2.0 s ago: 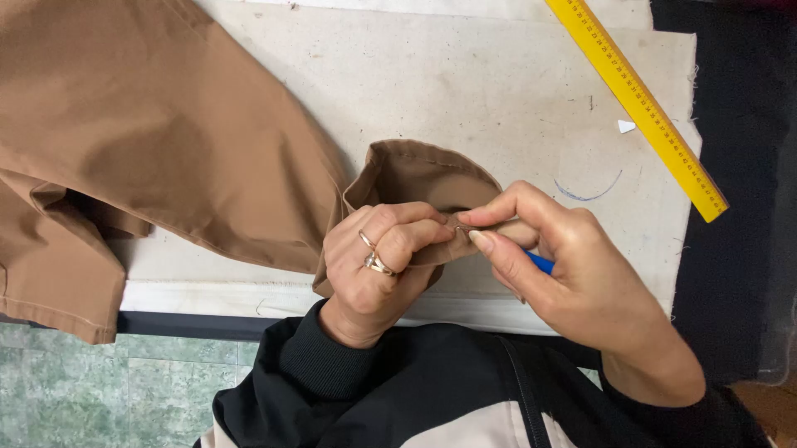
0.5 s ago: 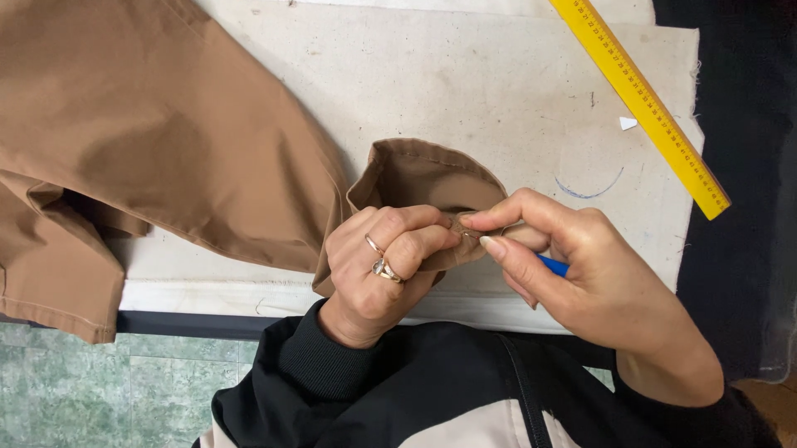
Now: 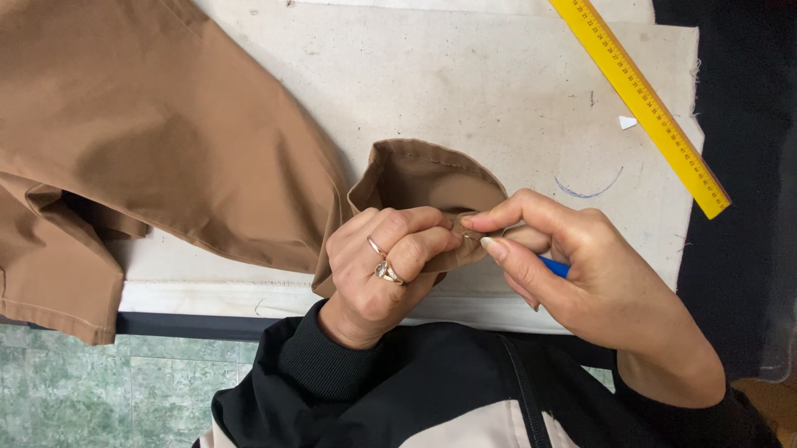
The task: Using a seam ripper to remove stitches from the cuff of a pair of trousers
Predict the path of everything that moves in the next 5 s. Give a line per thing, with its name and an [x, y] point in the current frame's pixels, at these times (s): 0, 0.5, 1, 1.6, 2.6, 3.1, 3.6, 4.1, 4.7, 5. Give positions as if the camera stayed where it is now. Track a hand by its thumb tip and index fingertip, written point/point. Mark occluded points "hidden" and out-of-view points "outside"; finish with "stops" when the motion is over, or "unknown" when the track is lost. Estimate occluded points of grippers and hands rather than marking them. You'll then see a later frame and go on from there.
blue seam ripper: [547, 264] [537, 263] [526, 263] [521, 272] hidden hidden hidden [541, 267] stops
left hand: [463, 238]/[450, 238] [467, 235]/[447, 238] [461, 236]/[449, 230] [461, 224]/[438, 235] [451, 220]/[447, 241] [457, 221]/[455, 242] [450, 208]/[453, 225] [448, 205]/[444, 233] [433, 208]/[443, 234] [443, 212]/[448, 234]
right hand: [494, 249]/[468, 236] [486, 248]/[464, 233] [483, 247]/[463, 224] [478, 247]/[470, 226] [482, 213]/[482, 223] [490, 205]/[496, 233] [502, 209]/[477, 201] [487, 233]/[465, 210] stops

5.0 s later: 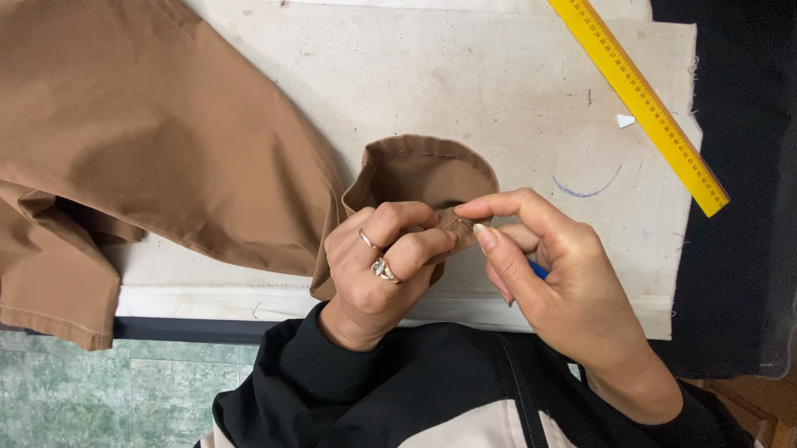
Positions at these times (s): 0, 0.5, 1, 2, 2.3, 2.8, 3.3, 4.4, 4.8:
blue seam ripper: [534, 266] [536, 264] [535, 266] [536, 267] [531, 263] [536, 266] [528, 263] [565, 208] [579, 189]
left hand: [440, 215]/[445, 238] [447, 213]/[445, 241] [445, 211]/[444, 239] [447, 221]/[456, 243] [445, 221]/[458, 238] [451, 223]/[454, 245] [450, 222]/[449, 246] [452, 219]/[451, 246] [456, 231]/[461, 259]
right hand: [484, 236]/[461, 217] [485, 227]/[464, 221] [485, 236]/[462, 218] [486, 243]/[461, 218] [482, 243]/[457, 224] [484, 242]/[457, 223] [481, 242]/[456, 223] [481, 214]/[466, 215] [592, 155]/[563, 169]

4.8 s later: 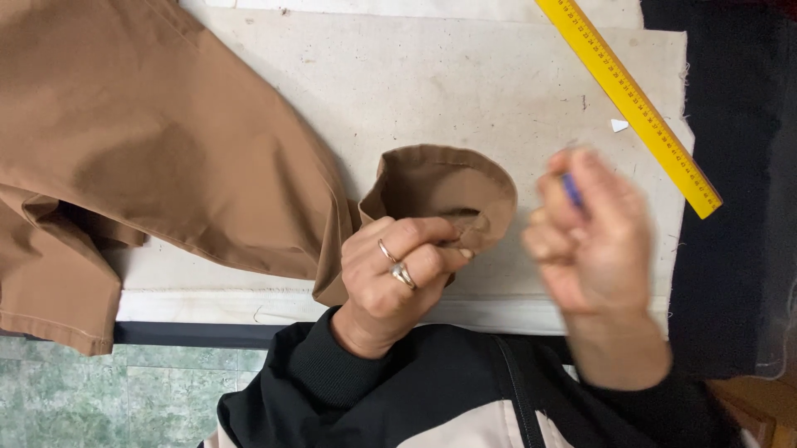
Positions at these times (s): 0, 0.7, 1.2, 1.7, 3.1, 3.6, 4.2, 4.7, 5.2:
brown trousers: [210, 171] [208, 171] [209, 168] [205, 170] [202, 170] [193, 165] stops
blue seam ripper: [572, 190] [526, 218] [577, 200] [574, 211] [498, 227] [602, 175] [524, 195] [458, 229] [500, 212]
left hand: [453, 231]/[458, 259] [461, 213]/[451, 246] [431, 215]/[446, 244] [458, 211]/[453, 236] [432, 192]/[412, 242] [400, 189]/[412, 209] [402, 187]/[407, 218] [421, 193]/[411, 233] [398, 212]/[398, 214]
right hand: [583, 157]/[556, 171] [481, 207]/[495, 217] [526, 185]/[534, 186] [532, 181]/[518, 151] [456, 218]/[469, 216] [557, 156]/[567, 151] [495, 188]/[501, 177] [444, 222]/[444, 212] [466, 203]/[480, 199]

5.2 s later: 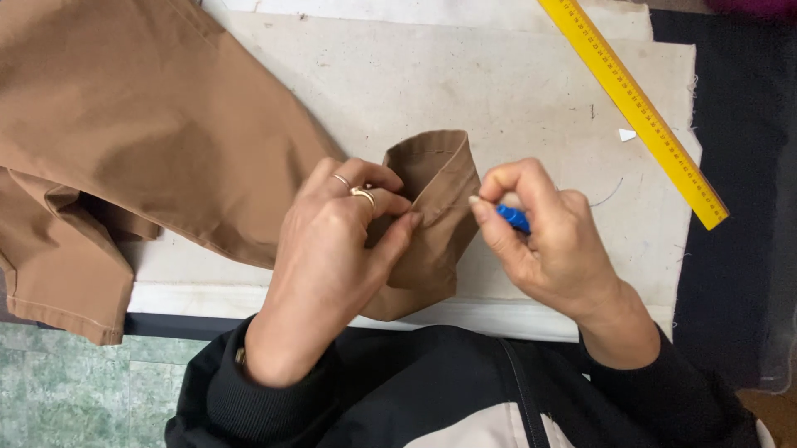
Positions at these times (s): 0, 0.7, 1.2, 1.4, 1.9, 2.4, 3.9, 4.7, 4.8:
blue seam ripper: [511, 217] [512, 234] [518, 243] [517, 244] [515, 242] [515, 242] [511, 248] [515, 228] [520, 228]
left hand: [411, 214]/[410, 216] [423, 198]/[423, 224] [430, 199]/[441, 215] [428, 196]/[435, 219] [431, 196]/[436, 220] [438, 195]/[434, 215] [458, 202]/[442, 226] [450, 182]/[448, 211] [444, 181]/[445, 208]
right hand: [477, 207]/[490, 203] [479, 235]/[475, 216] [473, 227]/[460, 198] [472, 227]/[459, 197] [470, 226]/[460, 197] [475, 222]/[460, 195] [475, 211]/[466, 199] [458, 224]/[468, 225] [464, 226]/[469, 227]

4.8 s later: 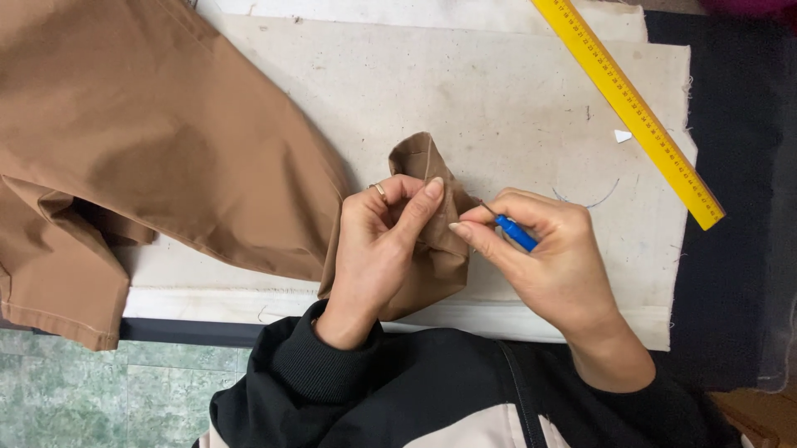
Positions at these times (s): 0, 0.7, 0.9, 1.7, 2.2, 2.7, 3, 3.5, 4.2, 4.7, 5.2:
brown trousers: [215, 168] [210, 166] [210, 170] [217, 165] [240, 169] [218, 162] stops
blue seam ripper: [514, 231] [499, 232] [479, 267] [549, 189] [568, 212] [554, 221] [495, 260] [494, 259] [486, 256] stops
left hand: [438, 185]/[440, 212] [438, 186]/[439, 210] [406, 170]/[409, 199] [431, 188]/[397, 229] [378, 147]/[416, 138] [388, 189]/[403, 221] [393, 210]/[402, 246] [395, 212]/[407, 246] [407, 215]/[415, 243] [403, 212]/[413, 246] [414, 217]/[416, 245]
right hand: [458, 229]/[463, 230] [465, 218]/[469, 224] [443, 258]/[444, 267] [508, 183]/[488, 121] [487, 219]/[501, 208] [517, 196]/[494, 179] [456, 240]/[435, 204] [455, 236]/[433, 205] [449, 230]/[435, 206] stops

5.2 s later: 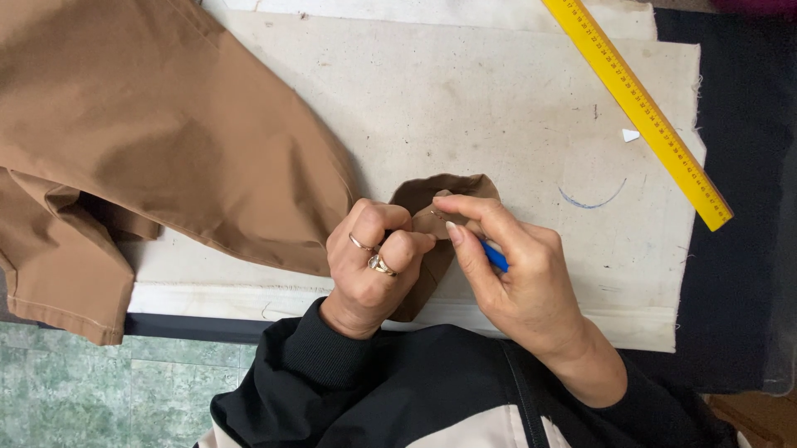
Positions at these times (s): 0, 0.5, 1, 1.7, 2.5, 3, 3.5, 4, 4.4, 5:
blue seam ripper: [492, 254] [504, 232] [517, 211] [493, 197] [507, 240] [559, 241] [501, 255] [500, 253] [498, 251] [490, 255]
left hand: [419, 214]/[421, 242] [408, 209]/[415, 243] [406, 206]/[405, 238] [417, 216]/[408, 238] [400, 206]/[401, 238] [402, 215]/[401, 250] [400, 218]/[402, 253] [404, 224]/[397, 255] [409, 226]/[406, 252] [418, 228]/[405, 259]
right hand: [455, 229]/[441, 205] [516, 182]/[507, 160] [462, 210]/[475, 214] [471, 189]/[473, 192] [461, 243]/[471, 255] [510, 207]/[479, 189] [456, 237]/[436, 205] [457, 237]/[437, 208] [457, 235]/[437, 210] [450, 227]/[434, 211]

